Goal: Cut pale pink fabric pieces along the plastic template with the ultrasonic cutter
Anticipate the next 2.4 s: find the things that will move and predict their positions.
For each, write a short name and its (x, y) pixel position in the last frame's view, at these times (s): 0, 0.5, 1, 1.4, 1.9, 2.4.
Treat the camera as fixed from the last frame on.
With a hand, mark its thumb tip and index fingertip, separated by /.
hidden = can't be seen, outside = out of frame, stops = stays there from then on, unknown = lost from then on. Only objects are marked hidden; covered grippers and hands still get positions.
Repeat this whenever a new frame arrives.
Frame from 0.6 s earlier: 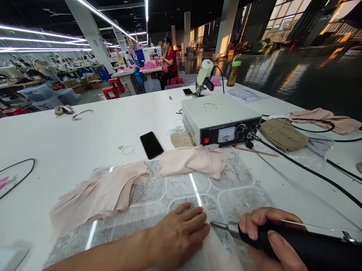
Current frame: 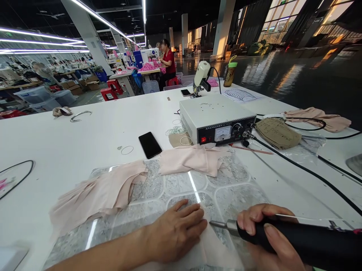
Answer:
black ultrasonic cutter with metal tip: (294, 240) (318, 256) (317, 253) (310, 247) (308, 248) (303, 250)
left hand: (200, 237)/(208, 225) (205, 247)/(213, 238) (207, 252)/(215, 241) (206, 252)/(215, 241) (208, 252)/(216, 241) (209, 253)/(218, 242)
right hand: (264, 218)/(266, 218) (284, 229)/(280, 227) (289, 230)/(285, 228) (283, 227)/(280, 223) (284, 228)/(283, 226) (277, 230)/(277, 228)

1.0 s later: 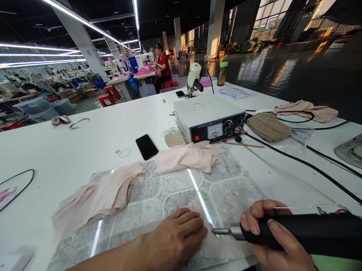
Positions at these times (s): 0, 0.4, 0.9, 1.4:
black ultrasonic cutter with metal tip: (294, 233) (289, 228) (286, 229) (283, 232)
right hand: (271, 215)/(268, 214) (266, 212)/(264, 210) (266, 213)/(266, 212) (260, 216)/(261, 215)

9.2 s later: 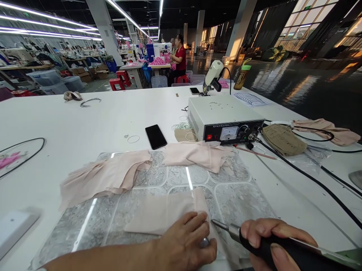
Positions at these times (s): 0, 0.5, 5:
pale pink fabric piece: (173, 211) (173, 210) (196, 156)
left hand: (209, 246)/(217, 243) (209, 246)/(217, 243) (180, 219)/(190, 208)
right hand: (267, 234)/(277, 237) (261, 225)/(273, 230) unknown

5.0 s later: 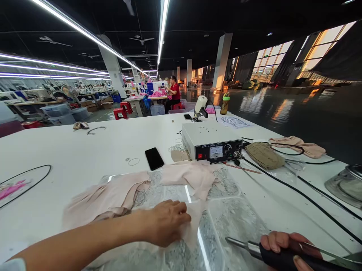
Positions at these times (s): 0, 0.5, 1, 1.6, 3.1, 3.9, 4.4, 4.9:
black ultrasonic cutter with metal tip: hidden outside (312, 269) outside outside outside outside outside
pale pink fabric piece: (178, 232) (185, 248) (183, 242) (187, 246) (188, 246) (188, 241) (187, 239) (187, 237)
left hand: (177, 237)/(187, 225) (201, 234)/(205, 234) (219, 235)/(214, 220) (212, 231)/(218, 226) (221, 233)/(231, 234) (222, 231)/(234, 232) (221, 234)/(235, 236) (223, 234)/(236, 236)

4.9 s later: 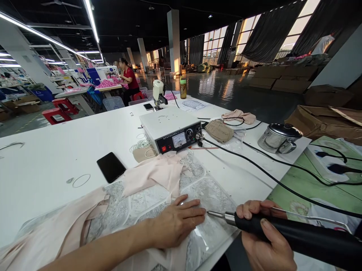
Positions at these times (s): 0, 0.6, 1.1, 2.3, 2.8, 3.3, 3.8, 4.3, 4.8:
black ultrasonic cutter with metal tip: (290, 233) (292, 236) (290, 236) (286, 233) (286, 233) (285, 229) (281, 226) (281, 225) (284, 229)
right hand: (264, 217)/(265, 209) (267, 220)/(268, 211) (262, 218)/(264, 213) (258, 216)/(261, 210) (258, 215)/(261, 210) (259, 213)/(262, 207) (252, 210)/(255, 207) (247, 207)/(249, 206) (254, 212)/(255, 206)

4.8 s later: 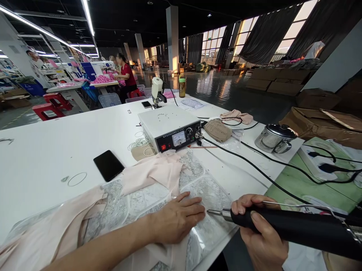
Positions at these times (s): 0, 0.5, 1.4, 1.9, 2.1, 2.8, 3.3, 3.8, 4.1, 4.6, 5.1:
black ultrasonic cutter with metal tip: (284, 225) (282, 224) (277, 216) (261, 210) (256, 209) (259, 211) (258, 214) (262, 216) (261, 218) (253, 216) (251, 213)
pale pink fabric piece: (161, 250) (161, 250) (160, 258) (161, 260) (162, 260) (162, 260) (161, 261) (160, 265) (159, 270) stops
left hand: (195, 224)/(207, 218) (196, 223)/(207, 218) (190, 229)/(200, 220) (187, 229)/(196, 221) (187, 229)/(195, 221) (186, 230)/(196, 221) (186, 229)/(196, 222) (183, 234)/(192, 224) (179, 243)/(189, 231) stops
right hand: (255, 209)/(256, 203) (250, 208)/(253, 208) (251, 202)/(250, 198) (243, 200)/(242, 195) (237, 199)/(237, 194) (241, 200)/(241, 197) (239, 204)/(239, 202) (247, 205)/(248, 201) (243, 203)/(244, 201) stops

